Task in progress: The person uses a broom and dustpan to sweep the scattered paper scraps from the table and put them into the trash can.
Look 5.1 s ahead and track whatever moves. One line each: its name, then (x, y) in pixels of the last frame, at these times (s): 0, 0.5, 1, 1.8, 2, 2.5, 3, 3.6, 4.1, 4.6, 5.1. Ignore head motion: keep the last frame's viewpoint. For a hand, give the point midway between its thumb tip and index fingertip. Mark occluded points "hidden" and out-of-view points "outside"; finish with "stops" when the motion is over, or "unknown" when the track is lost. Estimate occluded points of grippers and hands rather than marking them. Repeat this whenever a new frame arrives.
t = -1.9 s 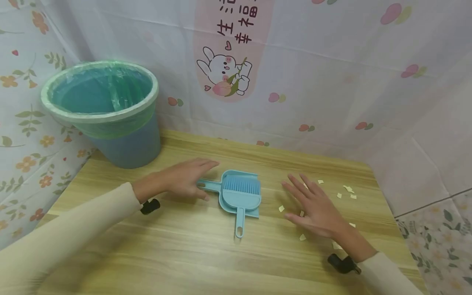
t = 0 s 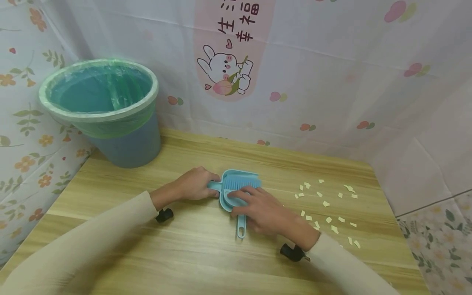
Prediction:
light blue hand brush: (242, 199) (243, 199) (242, 191) (261, 176) (269, 178) (278, 188) (278, 190) (278, 191) (279, 191) (283, 191) (301, 190)
right hand: (242, 220) (243, 219) (247, 208) (266, 183) (271, 181) (282, 182) (282, 184) (280, 185) (282, 186) (288, 184) (307, 184)

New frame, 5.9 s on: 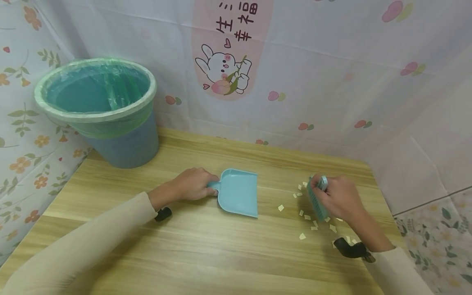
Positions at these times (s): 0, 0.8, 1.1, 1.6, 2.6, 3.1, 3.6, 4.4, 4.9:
light blue hand brush: (318, 197) (304, 199) (304, 200) (316, 202) (322, 223) (308, 219) (303, 204) (296, 183) (291, 196)
bunch of yellow paper scraps: (303, 208) (297, 210) (295, 210) (296, 211) (296, 211) (294, 211) (289, 207) stops
right hand: (316, 188) (302, 195) (305, 195) (320, 196) (325, 210) (314, 208) (312, 189) (297, 186) (295, 201)

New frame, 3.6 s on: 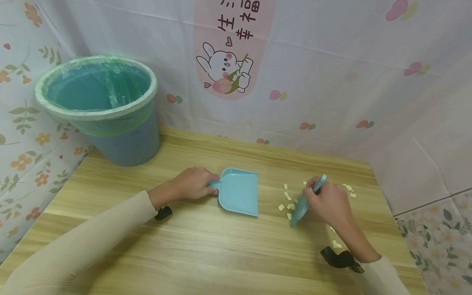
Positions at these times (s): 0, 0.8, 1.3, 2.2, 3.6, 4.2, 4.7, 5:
light blue hand brush: (304, 204) (296, 182) (292, 195) (308, 202) (294, 183) (281, 184) (286, 198) (282, 195)
bunch of yellow paper scraps: (289, 206) (288, 203) (287, 205) (283, 200) (283, 200) (276, 197) stops
right hand: (312, 189) (298, 186) (296, 201) (305, 194) (297, 171) (285, 187) (294, 187) (292, 182)

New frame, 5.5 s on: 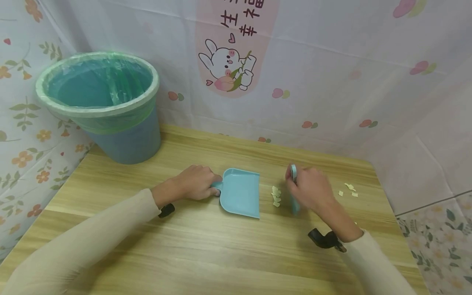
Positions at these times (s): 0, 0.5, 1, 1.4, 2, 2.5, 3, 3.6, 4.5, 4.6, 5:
light blue hand brush: (294, 193) (278, 197) (260, 193) (254, 189) (263, 187) (275, 196) (258, 189) (254, 178) (276, 184) (273, 185) (263, 189)
bunch of yellow paper scraps: (276, 196) (271, 200) (252, 200) (249, 198) (237, 190) stops
right hand: (294, 180) (275, 182) (258, 178) (252, 174) (264, 172) (277, 180) (257, 173) (256, 165) (272, 172) (268, 173) (258, 175)

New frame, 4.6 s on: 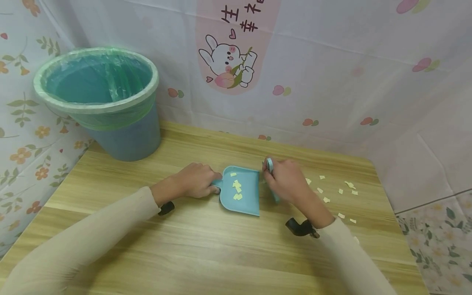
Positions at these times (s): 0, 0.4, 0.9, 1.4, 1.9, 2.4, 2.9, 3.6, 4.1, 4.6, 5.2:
light blue dustpan: (239, 189) (239, 190) (239, 190) (239, 190) (238, 190) (239, 190) (239, 190) (239, 189) (239, 188) (240, 184) (239, 177)
light blue hand brush: (273, 183) (263, 187) (254, 187) (252, 183) (272, 186) (281, 189) stops
bunch of yellow paper scraps: (237, 188) (237, 188) (237, 188) (237, 188) (237, 188) (237, 188) (237, 188) (237, 188) (237, 186) (238, 183) (237, 176)
left hand: (220, 188) (220, 189) (220, 188) (220, 189) (219, 189) (219, 189) (219, 188) (220, 189) (219, 187) (218, 185) (215, 177)
right hand: (268, 171) (259, 173) (250, 173) (257, 171) (279, 173) (288, 175) stops

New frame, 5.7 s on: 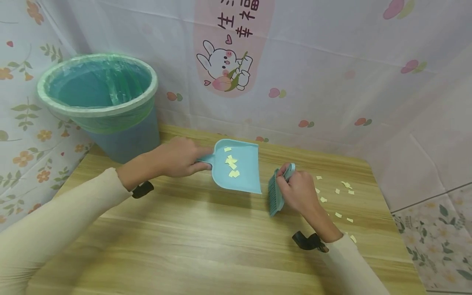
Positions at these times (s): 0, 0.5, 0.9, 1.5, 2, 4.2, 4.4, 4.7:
light blue dustpan: (234, 165) (227, 151) (214, 142) (191, 124) (173, 106) hidden (87, 71) (91, 72)
bunch of yellow paper scraps: (232, 163) (224, 150) (212, 142) (189, 125) (172, 108) hidden (91, 80) (113, 99)
left hand: (209, 166) (201, 153) (189, 147) (162, 127) (141, 110) unknown

